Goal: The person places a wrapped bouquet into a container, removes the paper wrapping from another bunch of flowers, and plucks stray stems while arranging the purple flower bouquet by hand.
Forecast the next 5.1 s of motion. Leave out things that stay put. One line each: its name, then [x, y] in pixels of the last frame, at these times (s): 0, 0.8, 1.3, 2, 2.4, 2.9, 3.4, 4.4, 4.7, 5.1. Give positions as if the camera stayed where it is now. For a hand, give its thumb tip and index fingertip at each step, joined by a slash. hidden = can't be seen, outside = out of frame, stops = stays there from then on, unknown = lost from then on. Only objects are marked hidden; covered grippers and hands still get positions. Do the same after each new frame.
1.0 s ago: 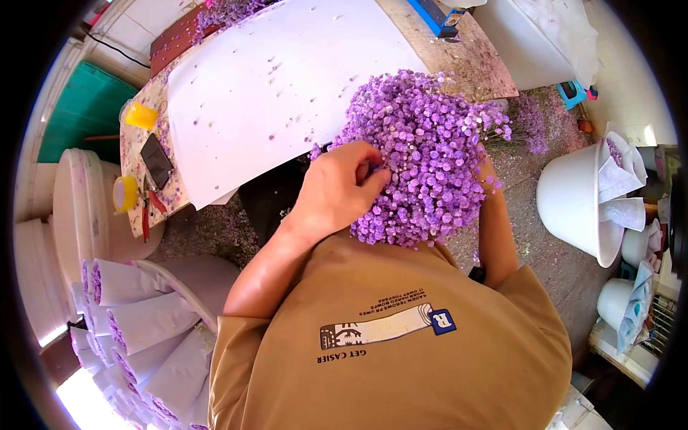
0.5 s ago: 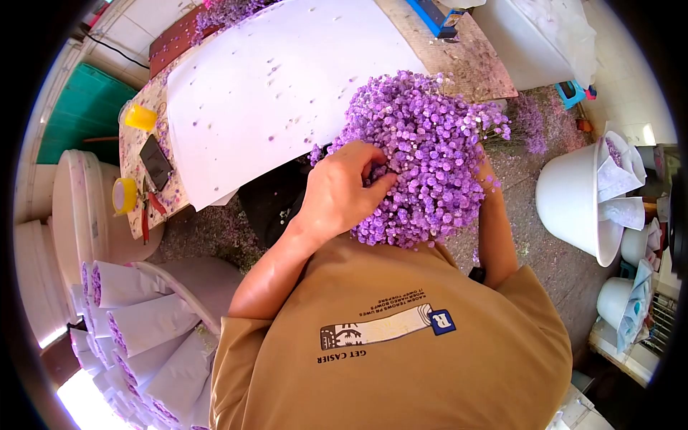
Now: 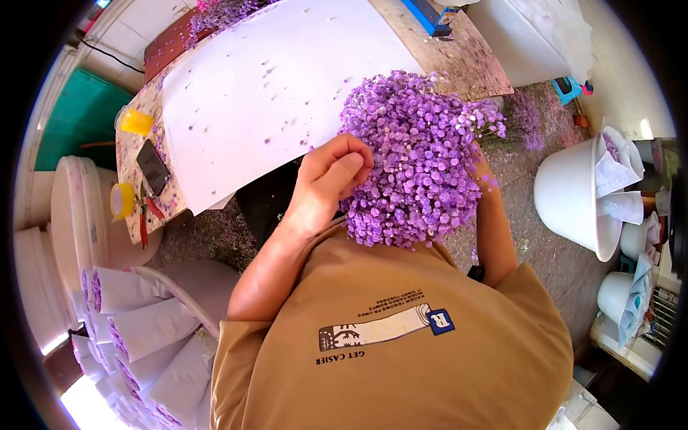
left hand: [367, 166]/[371, 165] [402, 178]/[398, 164] [398, 172]/[400, 165] [405, 161]/[396, 152] [386, 138]/[391, 147] [374, 129]/[379, 131] [381, 131]/[381, 123] [369, 92]/[374, 102] [375, 94]/[375, 99] [379, 97]/[371, 100]

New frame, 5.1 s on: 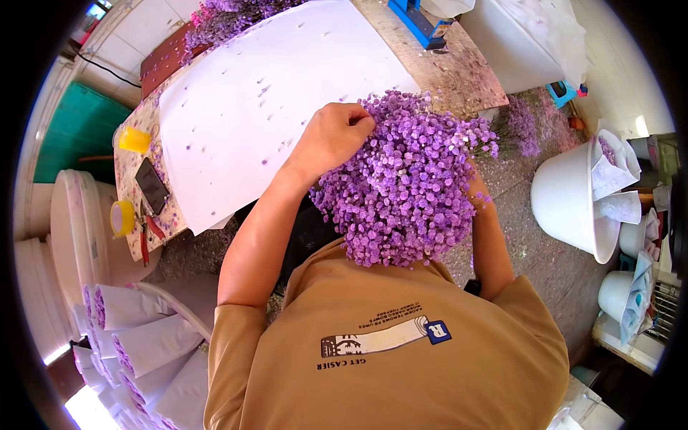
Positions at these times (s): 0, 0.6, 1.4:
left hand: [375, 120]/[367, 122] [369, 123]/[359, 131] [389, 86]/[392, 94]

